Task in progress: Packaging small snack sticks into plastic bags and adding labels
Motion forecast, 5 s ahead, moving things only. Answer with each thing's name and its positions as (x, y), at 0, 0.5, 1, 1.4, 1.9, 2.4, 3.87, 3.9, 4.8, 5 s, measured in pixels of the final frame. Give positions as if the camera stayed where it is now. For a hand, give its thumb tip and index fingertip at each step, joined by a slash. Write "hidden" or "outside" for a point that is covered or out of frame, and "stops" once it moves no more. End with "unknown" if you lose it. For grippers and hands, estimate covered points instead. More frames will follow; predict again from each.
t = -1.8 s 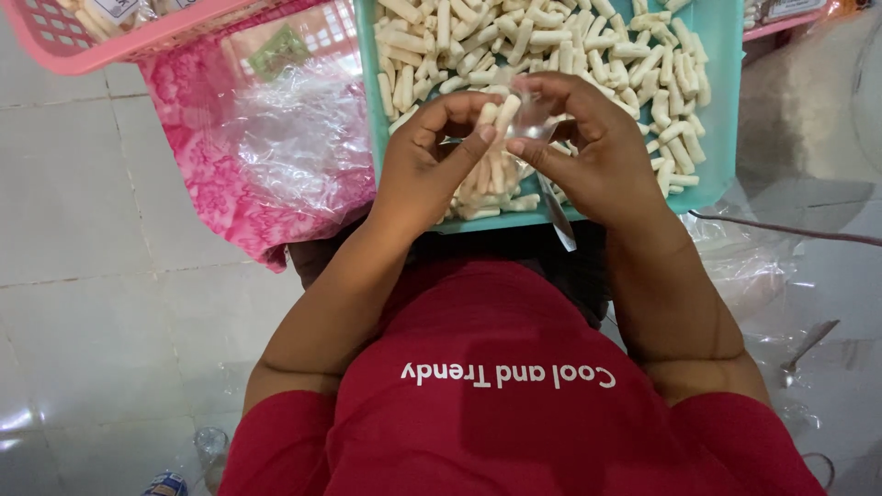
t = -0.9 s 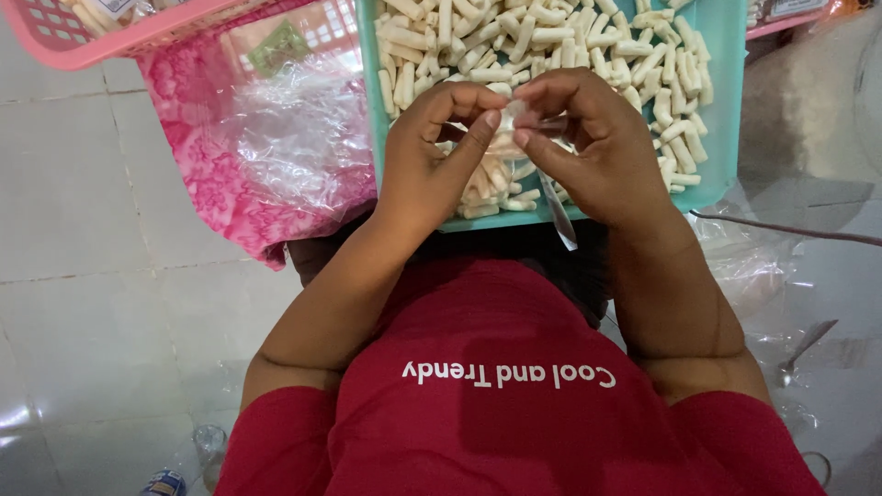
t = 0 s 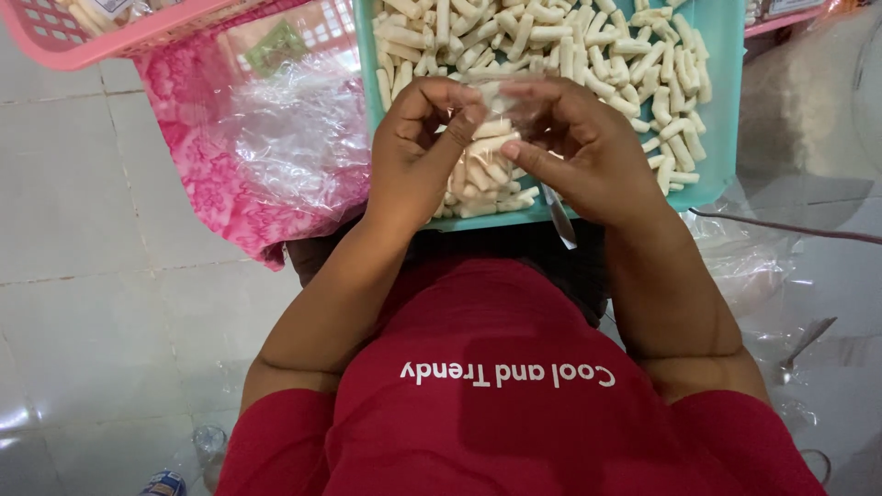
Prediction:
clear plastic bag filled with snack sticks: (488, 149) (491, 149) (499, 147) (507, 147) (497, 160) (484, 166) (544, 139) (539, 133) (509, 164) (509, 172)
left hand: (477, 117)/(475, 100) (480, 119)/(476, 107) (484, 127)/(497, 115) (513, 166)/(519, 117) (498, 175)/(519, 140) (483, 168)/(511, 130) (515, 227)/(536, 174) (515, 219)/(531, 163) (500, 182)/(495, 151) (504, 187)/(500, 165)
right hand: (508, 155)/(505, 95) (513, 160)/(517, 88) (532, 126)/(536, 78) (555, 114)/(569, 106) (558, 163)/(569, 100) (586, 124)/(611, 69) (669, 114)/(721, 66) (669, 107)/(710, 52) (519, 181)/(529, 160) (523, 176)/(534, 168)

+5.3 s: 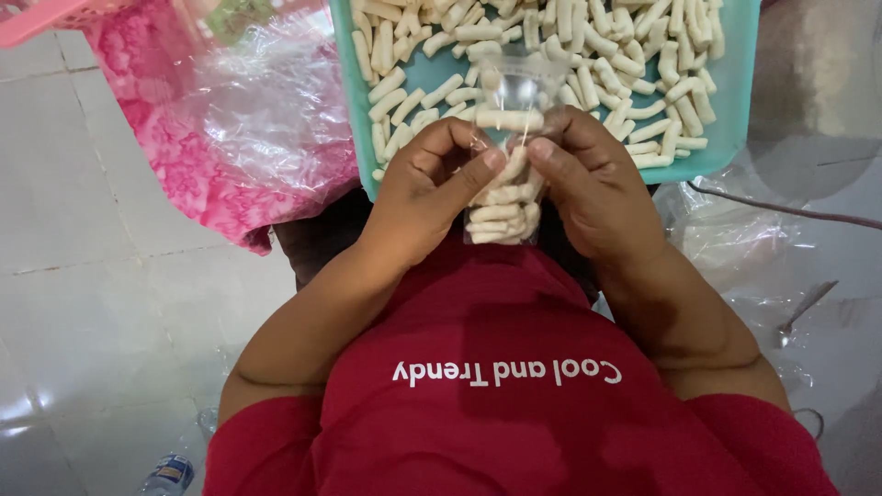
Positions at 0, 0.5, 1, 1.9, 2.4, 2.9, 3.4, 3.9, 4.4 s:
clear plastic bag filled with snack sticks: (509, 154) (498, 172) (503, 182) (515, 192) (450, 155) (431, 112) (437, 115) (425, 103) (389, 101)
white printed paper label: hidden hidden hidden hidden hidden hidden outside outside (453, 139)
left hand: (500, 158)/(495, 154) (503, 166)/(495, 149) (495, 171)/(495, 162) (492, 195)/(516, 168) (451, 205)/(459, 151) (420, 152)/(435, 102) (445, 175)/(442, 105) (452, 161)/(426, 81) (426, 162)/(390, 84)
right hand: (534, 144)/(533, 143) (519, 154)/(528, 120) (529, 170)/(528, 141) (555, 140)/(565, 132) unknown

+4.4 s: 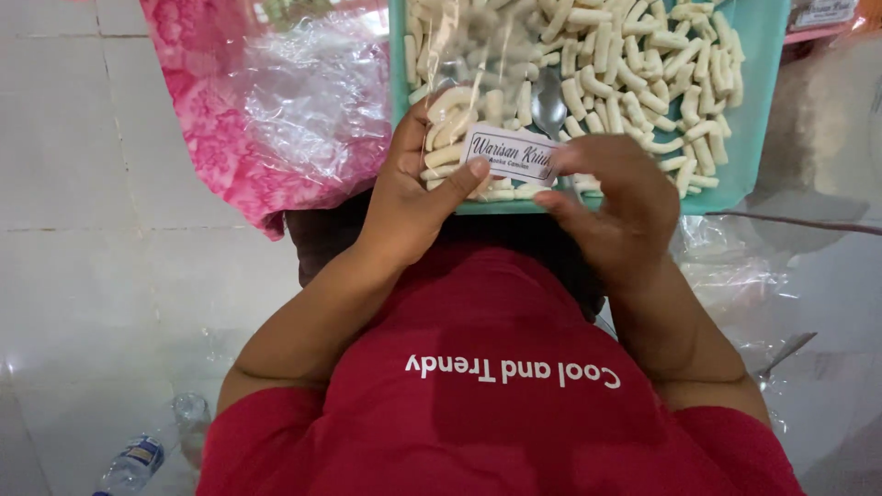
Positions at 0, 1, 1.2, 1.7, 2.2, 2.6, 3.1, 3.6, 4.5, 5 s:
clear plastic bag filled with snack sticks: (455, 113) (465, 171) (461, 183) (472, 193) (475, 183) (474, 182) (473, 180) (475, 181) (476, 182) (492, 160)
white printed paper label: (513, 156) (564, 123) (529, 154) (497, 176) (499, 177) (483, 181) (481, 178) (482, 186) (473, 204) (491, 192)
left hand: (482, 174)/(456, 98) (448, 223)/(464, 158) (445, 218)/(464, 161) (446, 209)/(470, 162) (443, 214)/(468, 158) (435, 217)/(465, 145) (433, 232)/(461, 137) (435, 236)/(465, 139) (453, 230)/(468, 137) (472, 217)/(478, 162)
right hand: (537, 196)/(566, 157) (603, 106)/(590, 78) (565, 126)/(550, 107) (536, 151)/(531, 118) (541, 176)/(528, 135) (529, 166)/(524, 143) (530, 160)/(525, 146) (533, 172)/(525, 147) (525, 184)/(528, 154) (544, 197)/(556, 137)

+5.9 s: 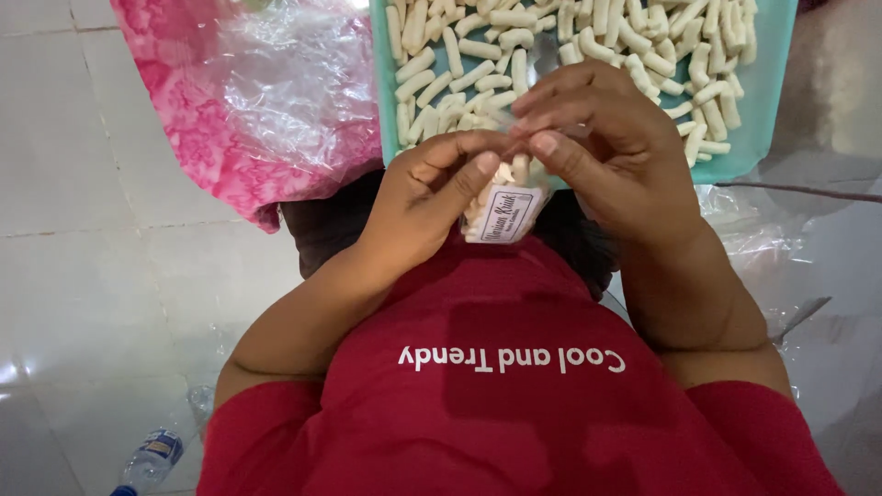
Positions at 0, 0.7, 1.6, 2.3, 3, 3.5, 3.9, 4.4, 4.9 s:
clear plastic bag filled with snack sticks: (504, 186) (493, 182) (483, 176) (494, 167) (496, 192) (485, 228) (485, 241) (479, 246) (474, 256)
white printed paper label: (509, 215) (483, 212) (474, 205) (489, 201) (505, 224) (488, 252) (493, 268) (483, 273) (479, 280)
left hand: (491, 166)/(515, 147) (477, 147)/(507, 136) (461, 142)/(493, 127) (481, 169)/(493, 149) (464, 184)/(461, 144) (448, 213)/(464, 198) (446, 228)/(463, 213) (460, 236)/(462, 220) (463, 240)/(462, 224)
right hand: (536, 143)/(525, 134) (532, 183)/(538, 160) (532, 190)/(520, 146) (532, 170)/(530, 140) (531, 168)/(562, 124) (550, 208)/(502, 190) (499, 222)/(498, 223) (494, 225)/(492, 224) (481, 236)/(481, 235)

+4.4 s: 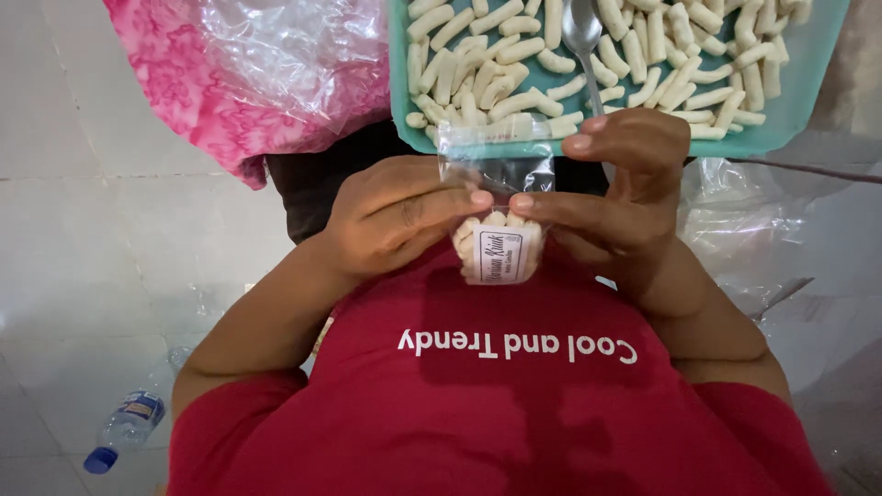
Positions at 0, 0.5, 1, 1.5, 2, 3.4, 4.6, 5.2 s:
clear plastic bag filled with snack sticks: (499, 225) (495, 236) (492, 252) (487, 248) (328, 82) hidden hidden hidden
white printed paper label: (502, 255) (499, 263) (495, 269) (491, 257) (338, 89) hidden hidden hidden
empty clear plastic bag: hidden hidden hidden hidden hidden hidden outside (527, 82)
left hand: (477, 212)/(484, 194) (483, 217)/(485, 199) (475, 232)/(485, 215) (462, 271)/(480, 216) (303, 90)/(280, 78) outside (320, 35)/(296, 23) (458, 162)/(451, 127)
right hand: (517, 202)/(516, 201) (502, 213)/(503, 212) (516, 225)/(515, 217) (529, 230)/(509, 209) (557, 248)/(527, 234) (550, 252)/(524, 237) (555, 231)/(534, 207) (564, 164)/(604, 92)

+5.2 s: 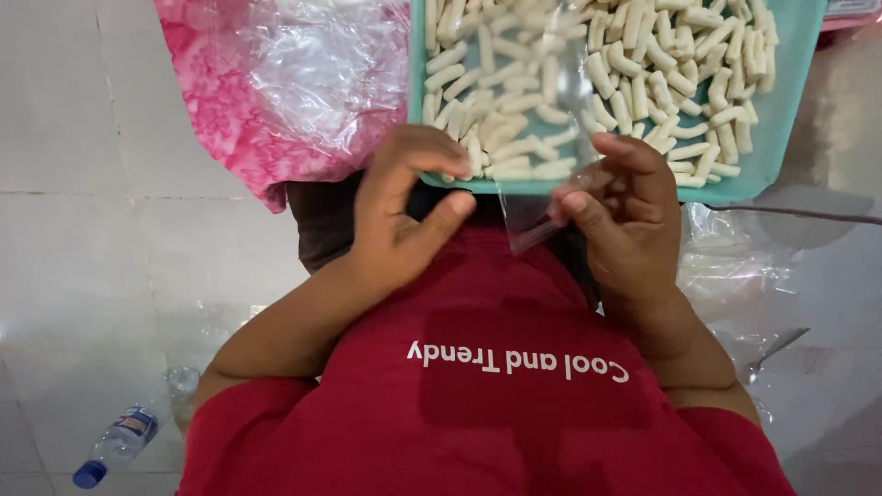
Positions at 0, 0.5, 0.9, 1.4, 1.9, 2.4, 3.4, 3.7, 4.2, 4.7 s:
empty clear plastic bag: (531, 131) (465, 141) (477, 141) (472, 134) (479, 148) (451, 173) (400, 151) (351, 136) (348, 144) (337, 140)
metal spoon: (579, 103) (579, 103) (579, 103) (579, 103) (579, 103) (579, 103) (579, 103) (579, 103) (666, 165) (540, 168)
left hand: (470, 198)/(464, 169) (459, 154)/(452, 150) (467, 139)/(457, 142) (462, 140)/(452, 141) (504, 174)/(498, 173) (474, 176)/(448, 70) (318, 99)/(317, 65) (238, 97)/(251, 67) (239, 103)/(255, 75) (225, 105)/(241, 78)
right hand: (564, 202)/(597, 141) (581, 190)/(595, 153) (542, 209)/(531, 189) (557, 203)/(543, 176) (550, 196)/(544, 175) (522, 220)/(510, 182) (631, 210)/(598, 181) (583, 212)/(573, 188) (768, 192)/(788, 157) (598, 201)/(602, 201)

